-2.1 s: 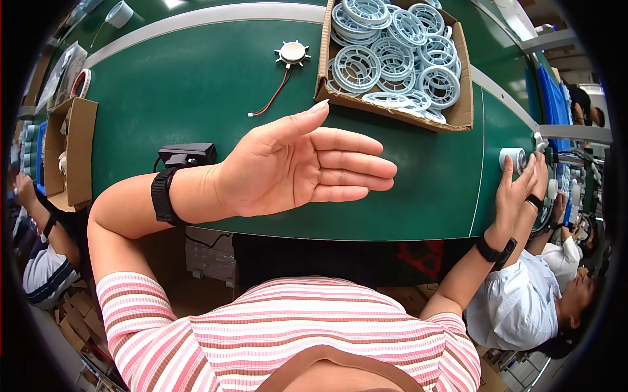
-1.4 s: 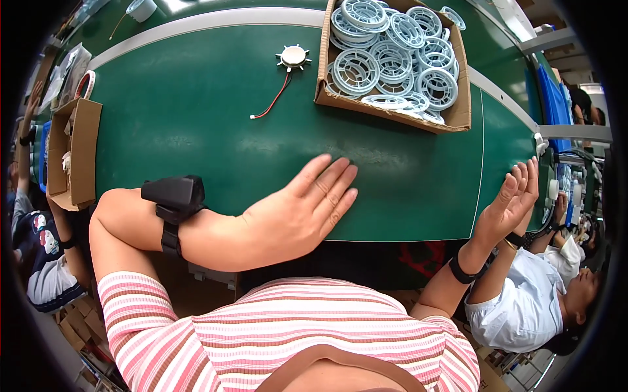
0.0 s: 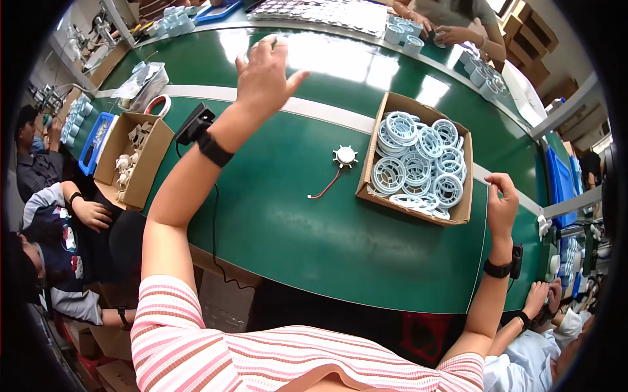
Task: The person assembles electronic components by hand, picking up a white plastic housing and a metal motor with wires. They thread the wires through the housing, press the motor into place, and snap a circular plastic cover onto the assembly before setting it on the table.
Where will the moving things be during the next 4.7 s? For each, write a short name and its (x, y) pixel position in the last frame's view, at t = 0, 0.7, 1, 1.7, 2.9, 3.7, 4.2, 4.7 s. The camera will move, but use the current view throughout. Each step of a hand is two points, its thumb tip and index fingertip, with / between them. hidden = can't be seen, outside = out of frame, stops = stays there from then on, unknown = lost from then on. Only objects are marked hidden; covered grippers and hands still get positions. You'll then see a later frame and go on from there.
round metal motor with red wires: (344, 155) (344, 155) (344, 155) (344, 155) (402, 250) (412, 274) (391, 268) (385, 267)
pale blue housing with yellow wire: (277, 45) (376, 267) (377, 265) stops
left hand: (304, 74)/(284, 48) (364, 291)/(384, 245) (352, 277)/(356, 244) (343, 176)/(327, 150) (374, 261)/(399, 237) (379, 279)/(391, 273) (358, 259)/(363, 257) (354, 262)/(353, 261)
right hand: (493, 182)/(489, 179) (424, 270)/(422, 258) (391, 280)/(406, 249) (367, 282)/(367, 257) (401, 269)/(416, 225) (404, 295)/(419, 260) (386, 285)/(396, 263) (384, 288)/(388, 271)

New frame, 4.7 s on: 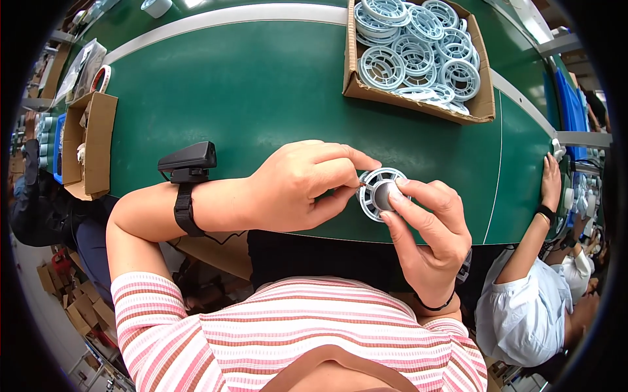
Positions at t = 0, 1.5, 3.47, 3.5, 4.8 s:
round metal motor with red wires: (387, 195) (393, 214) hidden hidden hidden
left hand: (346, 188)/(344, 188) (333, 193)/(343, 167) outside outside outside
right hand: (389, 219)/(392, 199) (371, 213)/(397, 194) outside outside (267, 83)/(232, 35)

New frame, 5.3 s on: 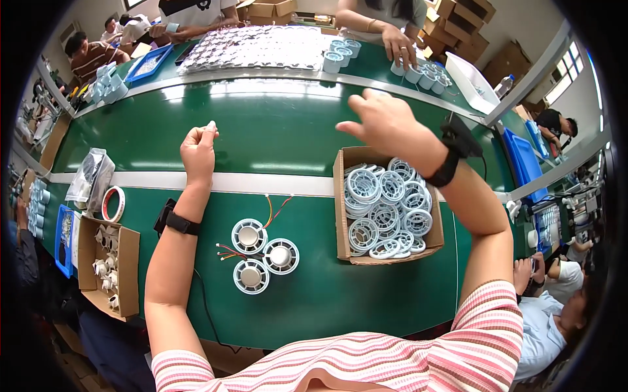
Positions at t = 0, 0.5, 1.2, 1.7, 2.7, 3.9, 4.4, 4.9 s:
pale blue motor housing: hidden hidden hidden hidden (262, 179) (247, 221) stops
pale blue motor housing: hidden hidden hidden hidden (286, 207) (275, 242) stops
left hand: (211, 124)/(212, 135) (207, 129)/(208, 139) (195, 136)/(196, 146) (194, 139)/(194, 148) (223, 126)/(224, 139) (223, 123)/(227, 136) (216, 132)/(217, 145) (209, 135)/(209, 148)
right hand: (340, 143)/(357, 118) (370, 88)/(372, 75) (408, 75)/(415, 65) (377, 73)/(389, 55) (308, 216)/(261, 199) (287, 222)/(249, 172) (294, 175)/(271, 137) (407, 84)/(424, 68)

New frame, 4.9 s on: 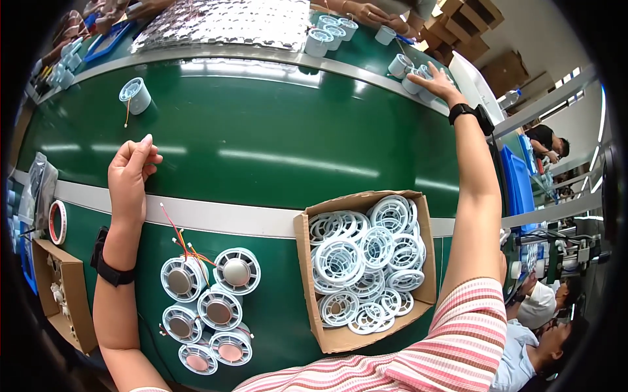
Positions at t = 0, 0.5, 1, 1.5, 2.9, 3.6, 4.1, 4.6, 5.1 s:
pale blue motor housing: hidden hidden hidden (278, 326) (253, 327) stops
pale blue motor housing: hidden (411, 82) (470, 171) (282, 369) (250, 374) stops
pale blue motor housing: hidden hidden hidden hidden (327, 363) (331, 359) (341, 356) (342, 361) (340, 364)
pale blue circular plastic cover: hidden hidden hidden hidden (374, 257) (366, 336) (346, 369) (344, 361) (342, 364)
left hand: (144, 138)/(144, 155) (141, 138)/(142, 154) (152, 120)/(153, 137) (72, 145)/(87, 170) (320, 369)/(346, 351) (312, 371)/(337, 340) (327, 370)/(341, 336) (327, 379)/(330, 337) (338, 371)/(338, 338)
right hand: (404, 79)/(424, 63) (396, 87)/(414, 75) (455, 176)/(477, 146) (280, 371)/(265, 358) (358, 270)/(370, 264) (360, 348)/(371, 331) (337, 374)/(367, 354) (334, 372)/(355, 354) (329, 376)/(349, 358)

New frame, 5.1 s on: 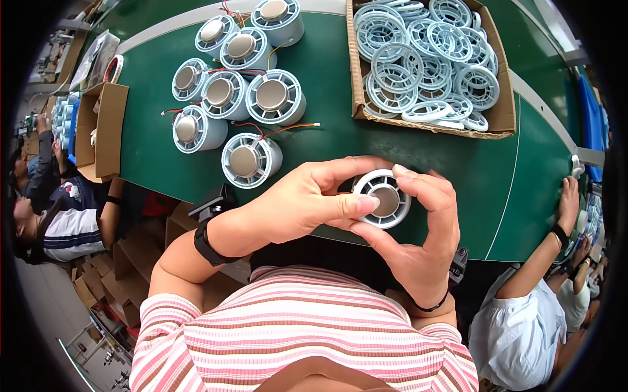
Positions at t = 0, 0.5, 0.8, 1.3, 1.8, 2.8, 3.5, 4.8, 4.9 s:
pale blue motor housing: (275, 97) (275, 97) (275, 97) (275, 97) (275, 97) (275, 97) (275, 97) (359, 187) (351, 186)
pale blue motor housing: (250, 160) (257, 161) (272, 167) (342, 182) (360, 184) (378, 200) (380, 206) (534, 178) (534, 178)
pale blue motor housing: (381, 198) (514, 182) hidden hidden hidden hidden hidden hidden hidden
pale blue circular plastic cover: (383, 199) (526, 185) hidden hidden hidden hidden hidden hidden hidden
pale blue circular plastic cover: hidden hidden hidden (453, 138) (430, 173) (381, 202) (383, 207) (544, 182) (544, 182)
pale blue circular plastic cover: hidden hidden hidden hidden hidden hidden hidden (436, 69) (427, 87)
left hand: (374, 199)/(387, 166) (261, 198)/(277, 160) (264, 187)/(296, 152) (328, 203)/(371, 166) (329, 188)/(388, 160) (365, 226)/(396, 175) (371, 224)/(391, 187) (343, 208)/(376, 164) (346, 214)/(370, 163)
right hand: (361, 222)/(394, 176) (503, 183)/(530, 162) (512, 143)/(518, 125) (476, 165)/(476, 151) (432, 197)/(446, 167) (374, 232)/(394, 170) (384, 236)/(384, 182) (424, 69)/(421, 52) (445, 104)/(448, 81)

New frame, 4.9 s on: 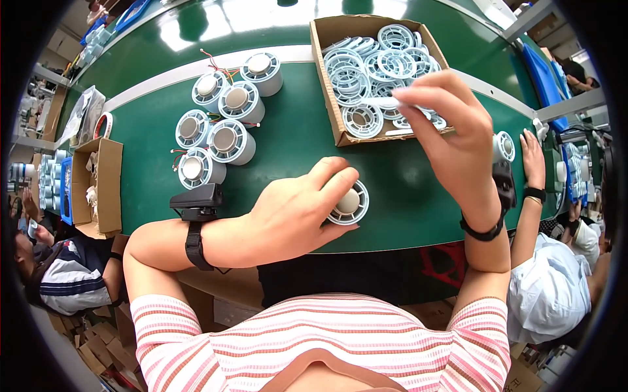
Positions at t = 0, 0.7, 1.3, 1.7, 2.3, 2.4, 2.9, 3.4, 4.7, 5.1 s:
pale blue motor housing: (230, 141) (230, 141) (230, 141) (230, 141) (230, 141) (230, 141) (238, 146) (346, 191) (361, 195) (361, 195)
pale blue motor housing: (345, 201) (346, 201) (360, 203) (359, 206) (361, 207) (367, 207) (480, 147) (506, 152) (506, 152) hidden
pale blue circular plastic cover: (387, 102) (399, 186) (360, 204) (361, 207) (362, 208) (369, 207) (489, 146) (509, 146) hidden hidden
pale blue circular plastic cover: hidden hidden hidden hidden hidden hidden (427, 95) (429, 93) (365, 196) (366, 201)
left hand: (346, 230)/(356, 179) (346, 226)/(361, 171) (352, 225)/(367, 177) (353, 230)/(371, 185) (361, 220)/(367, 187) (355, 224)/(356, 176) (232, 165)/(241, 123) (332, 214)/(360, 166) (353, 220)/(366, 170) (360, 208)/(365, 173)
right hand: (404, 114)/(401, 94) (401, 208)/(398, 180) (358, 229)/(369, 176) (362, 234)/(371, 177) (360, 231)/(358, 187) (371, 225)/(365, 186) (480, 156)/(488, 129) (442, 84)/(450, 77) (356, 217)/(380, 151) (360, 223)/(380, 164)

